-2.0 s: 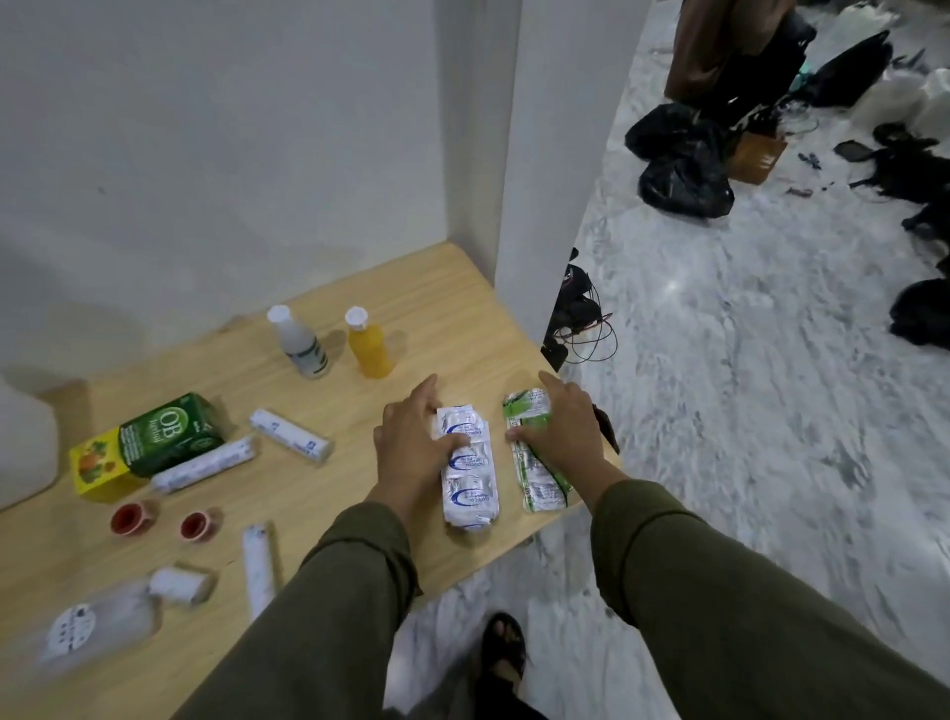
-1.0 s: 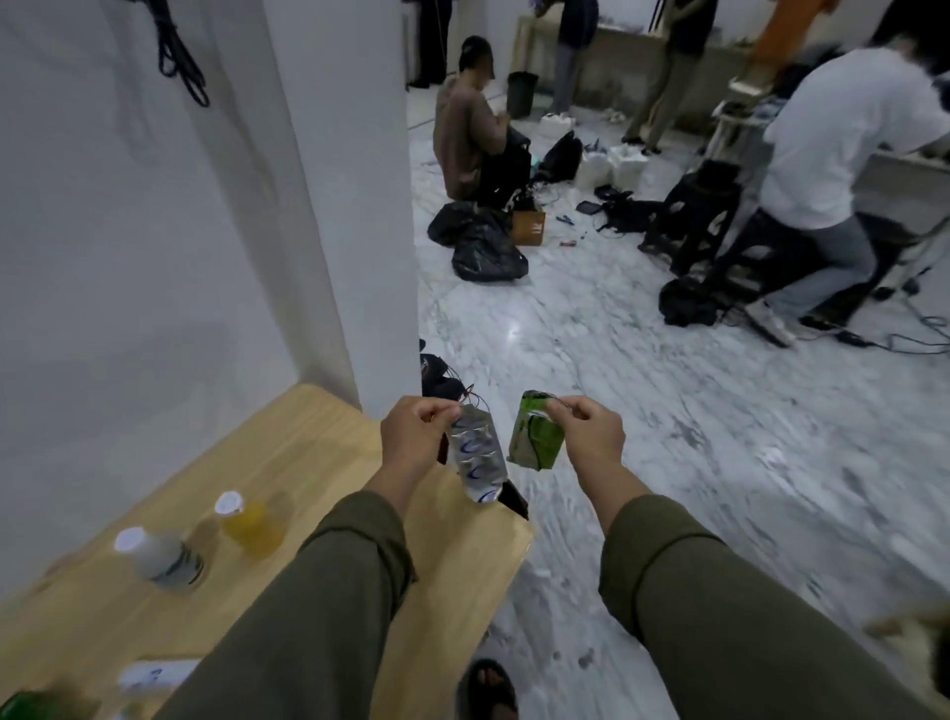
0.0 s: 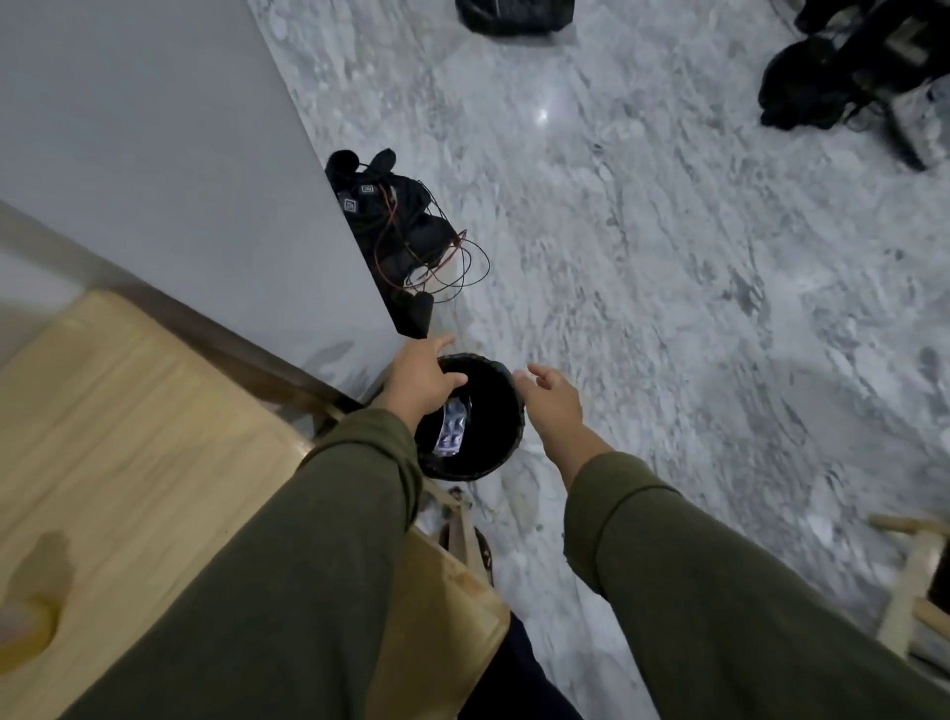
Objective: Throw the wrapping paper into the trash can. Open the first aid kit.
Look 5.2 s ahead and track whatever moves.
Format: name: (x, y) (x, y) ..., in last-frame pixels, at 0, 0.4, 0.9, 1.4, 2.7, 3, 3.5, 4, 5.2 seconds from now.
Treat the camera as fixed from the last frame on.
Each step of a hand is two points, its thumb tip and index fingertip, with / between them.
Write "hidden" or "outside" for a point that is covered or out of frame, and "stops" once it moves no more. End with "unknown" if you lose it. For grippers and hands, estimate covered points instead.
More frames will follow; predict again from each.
left hand: (467, 374)/(450, 335) (442, 382)/(411, 293) (310, 534)/(231, 334) unknown
right hand: (515, 371)/(526, 365) (497, 380)/(529, 334) (439, 510)/(509, 388) unknown

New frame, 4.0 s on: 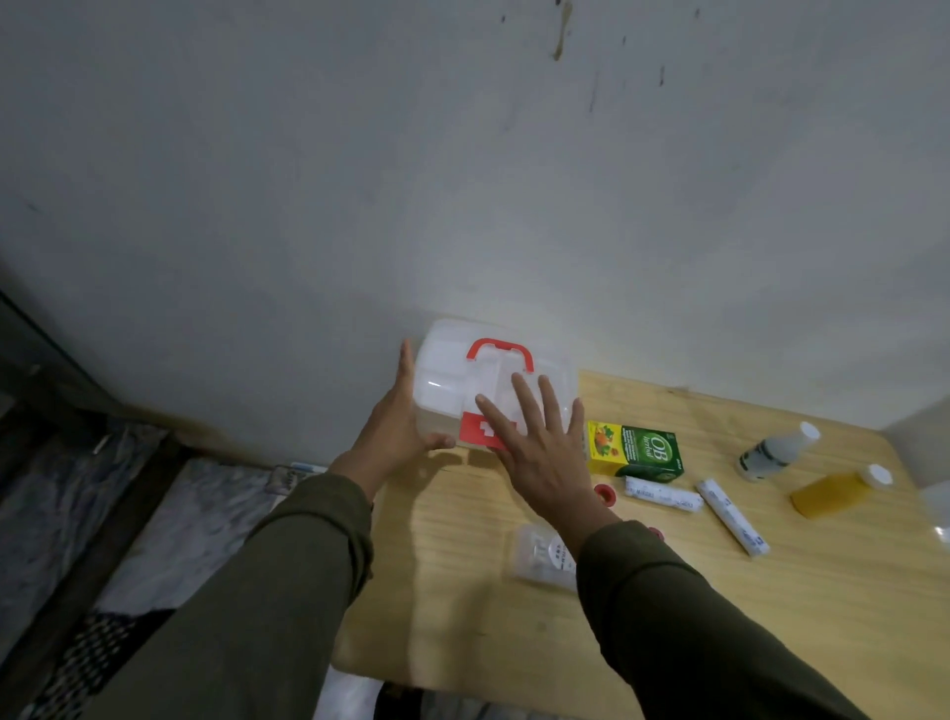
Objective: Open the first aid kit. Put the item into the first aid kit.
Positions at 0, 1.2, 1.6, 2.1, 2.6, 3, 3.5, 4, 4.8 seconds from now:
green and yellow medicine box: (634, 451) (634, 451) (634, 451) (634, 451) (634, 451) (622, 449) (658, 381) (572, 361) (518, 382)
left hand: (465, 437)/(408, 338) (465, 412)/(416, 346) (466, 414)/(412, 352) (532, 417)/(481, 336) (553, 427)/(481, 357) (547, 428)/(480, 357) (547, 431)/(484, 357) (499, 434)/(455, 345) (496, 439)/(459, 354)
right hand: (485, 449)/(489, 390) (510, 287)/(528, 233) (506, 287)/(535, 234) (581, 320)/(608, 260) (637, 464)/(650, 398) (643, 480)/(651, 415) (672, 408)/(699, 340) (580, 381)/(591, 298) (512, 400)/(527, 333)

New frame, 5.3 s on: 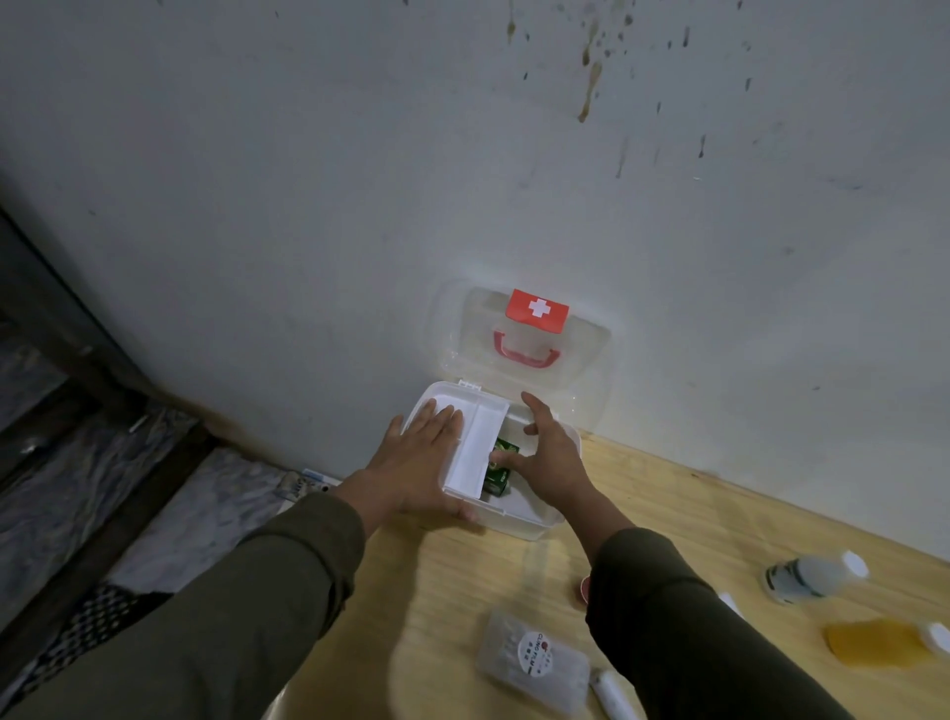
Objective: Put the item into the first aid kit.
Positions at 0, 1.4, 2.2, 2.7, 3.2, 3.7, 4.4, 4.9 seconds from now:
clear plastic case with round label: (534, 662) (534, 662) (536, 658) (541, 652) (598, 543) (539, 482) (504, 479) (493, 487)
left hand: (478, 512)/(460, 408) (478, 515)/(461, 411) (472, 541)/(462, 435) (472, 544)/(464, 437) (476, 533)/(467, 415) (472, 542)/(471, 424) stops
right hand: (490, 454)/(523, 393) (521, 415)/(542, 393) (525, 705)/(561, 606) (537, 705)/(563, 629) (588, 576)/(641, 504) (519, 501)/(556, 433) (472, 476)/(486, 442) (484, 447)/(490, 426)

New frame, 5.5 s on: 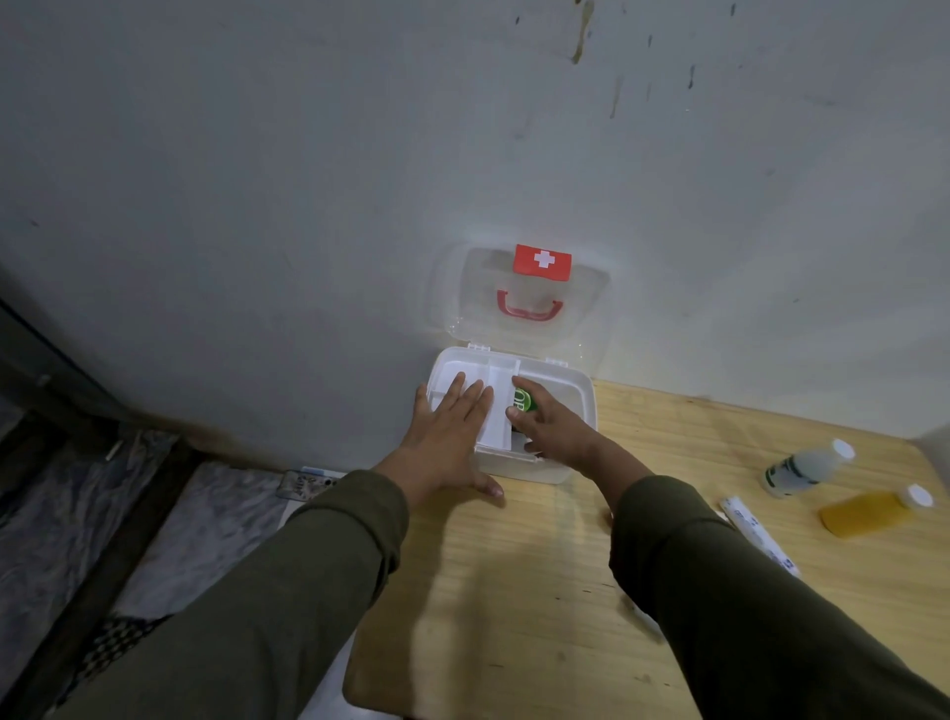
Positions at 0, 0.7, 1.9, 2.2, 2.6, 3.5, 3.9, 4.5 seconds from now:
clear bottle with white cap: (806, 469) (806, 469) (818, 475) (812, 472) (749, 419) (572, 372) (561, 388) (563, 388)
yellow bottle with white cap: (871, 511) (871, 511) (872, 502) (861, 500) (807, 438) (586, 398) (568, 416) (562, 427)
left hand: (506, 490)/(490, 383) (621, 456)/(619, 367) (841, 452)/(860, 434) (833, 453)/(854, 434) (773, 390)/(793, 369) (582, 348)/(606, 330) (564, 373)/(589, 362) (564, 382)/(585, 360)
right hand: (505, 406)/(511, 376) (667, 387)/(696, 344) (890, 495)/(902, 478) (880, 488)/(892, 477) (829, 424)/(851, 413) (599, 382)/(616, 366) (575, 403)/(593, 373) (569, 418)/(587, 391)

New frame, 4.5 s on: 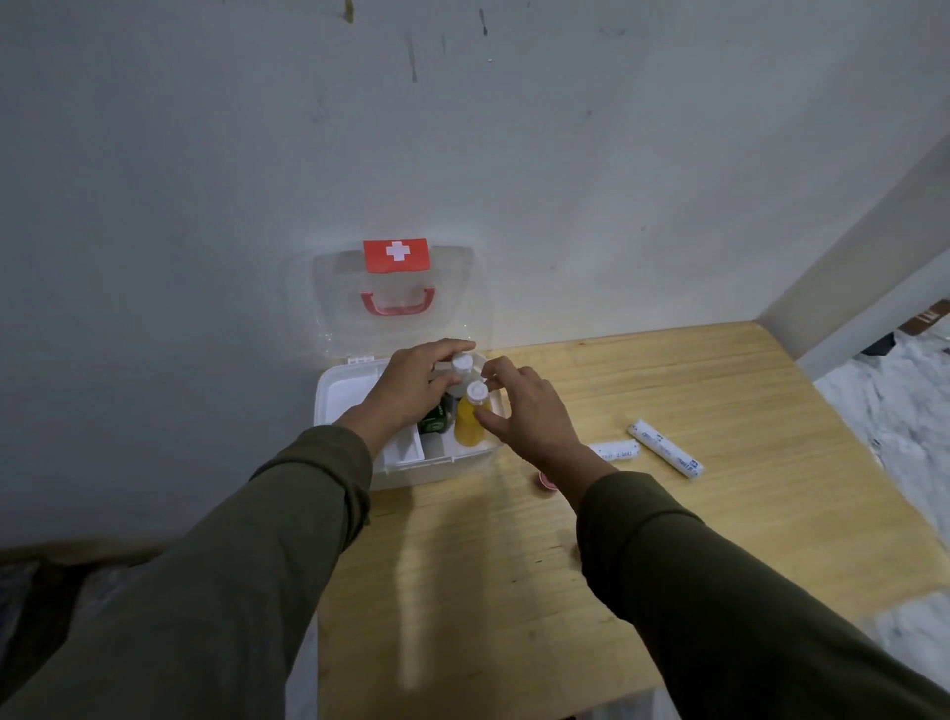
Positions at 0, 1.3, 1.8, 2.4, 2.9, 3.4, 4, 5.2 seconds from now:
white bandage roll with blue print: (613, 450) (612, 449) (605, 445) (644, 468) (600, 413) (454, 391) (455, 430) (457, 431)
white bandage roll with blue print: (665, 448) (666, 449) (657, 452) (659, 449) (626, 403) (490, 387) (474, 425) (482, 434)
left hand: (458, 371)/(473, 341) (616, 432)/(563, 433) (618, 442)/(580, 428) (634, 432)/(630, 431) (606, 380)/(606, 372) (455, 352)/(455, 342) (450, 411)/(454, 408) (462, 428)/(457, 408)
right hand: (474, 406)/(484, 373) (656, 444)/(635, 404) (653, 446)/(633, 421) (657, 439)/(650, 415) (629, 389)/(635, 363) (494, 371)/(510, 348) (471, 412)/(478, 392) (490, 431)/(500, 415)

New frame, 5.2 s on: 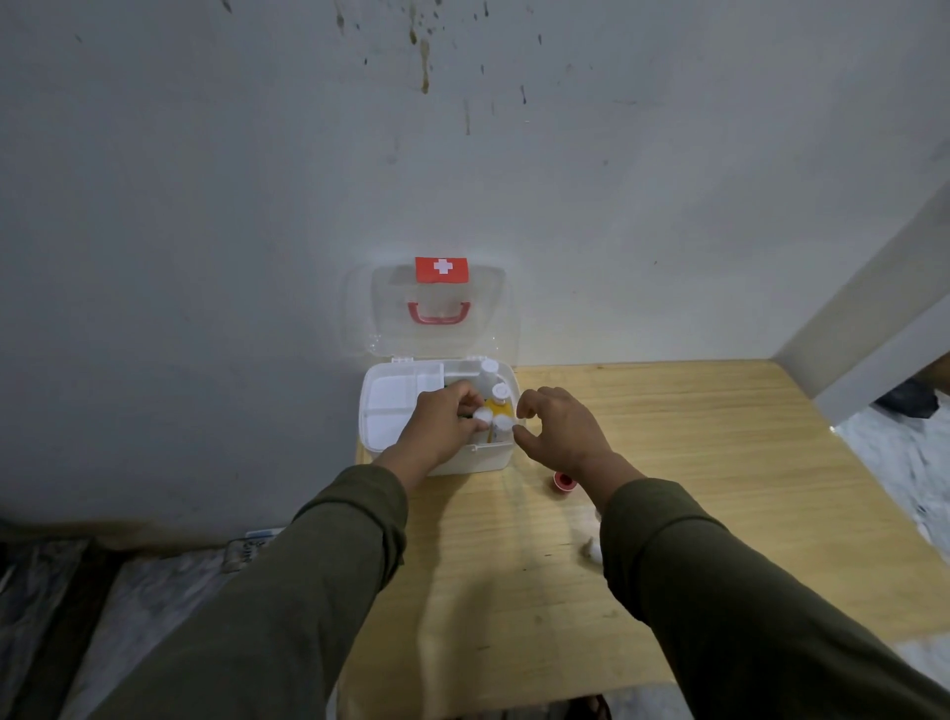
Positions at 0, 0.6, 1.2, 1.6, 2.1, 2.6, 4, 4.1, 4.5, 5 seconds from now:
red and white tape roll: (564, 481) (564, 481) (566, 480) (557, 478) (562, 459) (425, 391) (380, 384) stops
small red and white tape roll: (612, 508) (612, 508) (612, 505) (604, 499) (617, 458) (507, 379) (403, 395) stops
left hand: (486, 420)/(483, 403) (529, 426)/(526, 409) (598, 507)/(565, 463) (583, 494)/(563, 459) (594, 475)/(564, 442) (446, 414)/(429, 382) (382, 393)/(385, 365) (382, 389)/(383, 362) (393, 358)/(379, 329) (540, 450)/(512, 423)
right hand: (510, 424)/(520, 412) (592, 444)/(594, 429) (626, 514)/(629, 487) (610, 507)/(611, 491) (624, 470)/(628, 453) (505, 388)/(512, 372) (392, 395)/(407, 377) (394, 390)/(410, 371) (447, 363)/(455, 329) (624, 488)/(626, 439)

